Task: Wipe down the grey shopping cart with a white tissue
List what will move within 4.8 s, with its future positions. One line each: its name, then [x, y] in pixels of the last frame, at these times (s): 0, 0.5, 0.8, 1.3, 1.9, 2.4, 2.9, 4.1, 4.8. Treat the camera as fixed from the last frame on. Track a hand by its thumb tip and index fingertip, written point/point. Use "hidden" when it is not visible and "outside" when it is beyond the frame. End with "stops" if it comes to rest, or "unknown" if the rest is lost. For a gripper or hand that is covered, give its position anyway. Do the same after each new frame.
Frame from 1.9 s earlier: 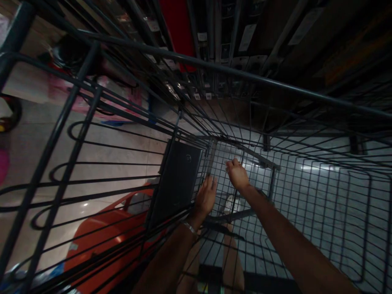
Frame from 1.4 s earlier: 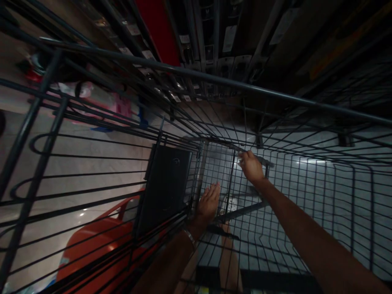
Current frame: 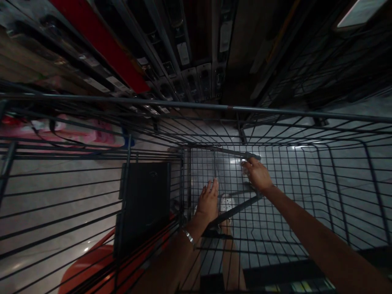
white tissue: [244, 166] [242, 164] [251, 176] [259, 169] [255, 152] [245, 163] [240, 146] [236, 159] [244, 183]
left hand: [213, 207]/[218, 184] [226, 177]/[228, 164] [225, 169]/[230, 158] [219, 165]/[227, 157] [212, 161]/[220, 152] [205, 161]/[214, 150] [206, 161]/[214, 150] [205, 163]/[215, 150] [219, 198]/[228, 186]
right hand: [248, 168]/[242, 165] [242, 170]/[238, 167] [255, 179]/[248, 177] [257, 165]/[257, 164] [260, 154]/[257, 151] [248, 168]/[243, 169] [243, 148]/[238, 146] [239, 166]/[233, 164] [236, 195]/[237, 188]

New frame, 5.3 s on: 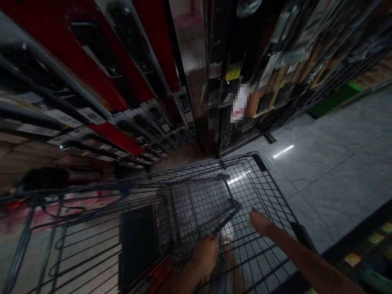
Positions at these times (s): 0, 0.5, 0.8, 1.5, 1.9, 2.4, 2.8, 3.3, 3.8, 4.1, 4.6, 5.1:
white tissue: [233, 224] [248, 266] outside outside outside [249, 293] [295, 261] [293, 227] [296, 226] [288, 207] [301, 229] [306, 229]
right hand: [247, 221]/[247, 218] [257, 269]/[246, 269] outside outside outside outside/[245, 288] [301, 273]/[283, 260] [301, 230]/[288, 225] [304, 227]/[294, 225] [297, 214]/[290, 215] [306, 230]/[300, 232] [310, 232]/[303, 233]

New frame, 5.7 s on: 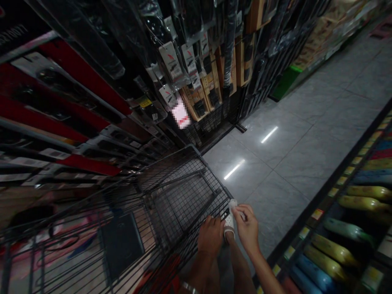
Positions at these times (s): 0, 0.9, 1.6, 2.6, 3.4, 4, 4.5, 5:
white tissue: [233, 205] [217, 180] [187, 145] [195, 150] [197, 157] [194, 151] [210, 172] [199, 159]
left hand: [221, 222]/[222, 224] [221, 224]/[223, 226] [223, 227]/[225, 228] [181, 167]/[178, 149] [186, 168]/[178, 150] stops
right hand: [236, 206]/[234, 208] [217, 179]/[215, 182] [191, 146]/[186, 145] [196, 146]/[190, 147] [198, 157]/[193, 154] [195, 151]/[192, 150] [212, 174]/[208, 175] [201, 160]/[197, 160]

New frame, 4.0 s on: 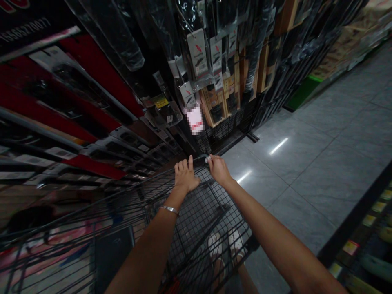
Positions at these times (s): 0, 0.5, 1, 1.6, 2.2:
white tissue: [208, 159] [226, 186] [214, 169] [236, 201] [221, 178]
right hand: [209, 160]/[205, 158] [229, 189]/[223, 189] [216, 171]/[211, 170] [237, 202]/[230, 198] [222, 181]/[216, 172]

